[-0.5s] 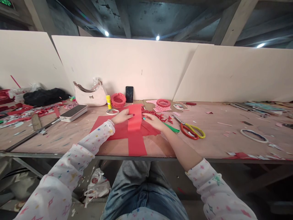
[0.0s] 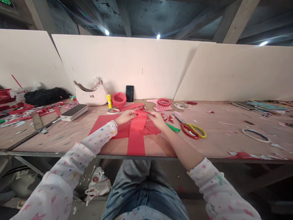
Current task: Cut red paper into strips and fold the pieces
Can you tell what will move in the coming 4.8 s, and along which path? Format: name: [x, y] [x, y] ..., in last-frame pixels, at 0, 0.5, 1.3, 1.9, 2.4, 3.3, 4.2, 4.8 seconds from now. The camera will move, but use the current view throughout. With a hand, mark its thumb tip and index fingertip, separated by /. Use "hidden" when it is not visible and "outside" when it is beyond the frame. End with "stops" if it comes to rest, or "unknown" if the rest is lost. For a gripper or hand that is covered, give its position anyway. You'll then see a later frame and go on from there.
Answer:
long red paper strip: [137, 133] [137, 133] [139, 133] [130, 130] [130, 130] [129, 133] stops
left hand: [139, 115]/[140, 117] [142, 116]/[144, 113] [146, 118]/[142, 122] [143, 115]/[138, 120] [142, 115]/[136, 120] [143, 118]/[137, 123] [142, 118]/[140, 122] [142, 118]/[140, 122]
right hand: [148, 115]/[143, 112] [148, 116]/[142, 111] [148, 112]/[148, 114] [147, 114]/[148, 118] [147, 115]/[148, 118] [149, 112]/[146, 114] [146, 114]/[145, 115] [145, 117]/[146, 119]

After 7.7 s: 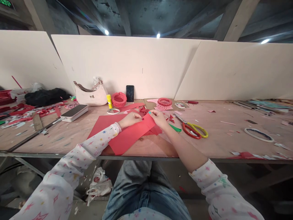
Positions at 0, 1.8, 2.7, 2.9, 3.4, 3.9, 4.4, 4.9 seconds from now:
long red paper strip: [131, 134] [128, 135] [126, 134] [126, 135] [126, 136] [125, 136] [125, 137] [128, 135]
green utility knife: [175, 128] [165, 124] [159, 134] [158, 134] [158, 133] [159, 130] [161, 129] [164, 132]
left hand: [145, 120]/[140, 124] [139, 124]/[139, 119] [139, 134]/[144, 122] [139, 134]/[144, 122] unknown
right hand: [150, 113]/[148, 115] [169, 127]/[165, 120] [165, 137]/[157, 133] [165, 136]/[156, 133] [164, 136]/[157, 132] [164, 133]/[157, 128] [165, 132]/[157, 128] [168, 135]/[160, 132]

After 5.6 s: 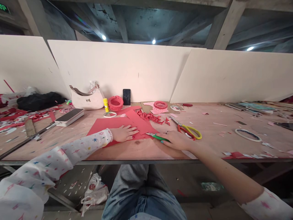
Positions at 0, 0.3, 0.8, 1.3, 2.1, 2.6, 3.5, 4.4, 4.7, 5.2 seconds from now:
green utility knife: [158, 137] [157, 139] [157, 138] [156, 138] [158, 136] [158, 135] [157, 134] [154, 133] stops
left hand: [134, 138]/[139, 131] [132, 136]/[138, 132] [144, 134]/[147, 128] [144, 133]/[145, 127] unknown
right hand: [162, 140]/[155, 136] [160, 141]/[154, 135] [160, 141]/[153, 135] [160, 140]/[154, 135] [161, 138]/[154, 134] [161, 137]/[153, 133] [162, 137]/[153, 132] [159, 135]/[151, 130] [159, 134]/[150, 130] [157, 133]/[150, 129]

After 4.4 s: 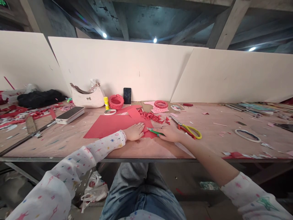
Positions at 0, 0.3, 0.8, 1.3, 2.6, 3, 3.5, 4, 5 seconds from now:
green utility knife: [156, 132] [155, 132] [154, 131] hidden [168, 131] stops

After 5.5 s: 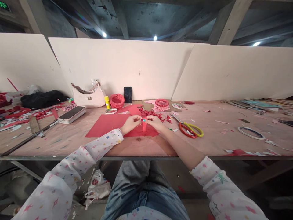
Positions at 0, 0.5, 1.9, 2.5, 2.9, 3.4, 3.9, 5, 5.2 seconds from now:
small red paper piece: [144, 125] [144, 126] [142, 119] [143, 124] [144, 122] [143, 123] [142, 121] stops
left hand: [143, 120]/[143, 121] [143, 120]/[142, 121] [140, 118]/[139, 120] [142, 121]/[140, 123] [143, 120]/[140, 122] [140, 118]/[137, 123] [139, 118]/[137, 123] [137, 117]/[136, 122] [137, 115]/[136, 120]

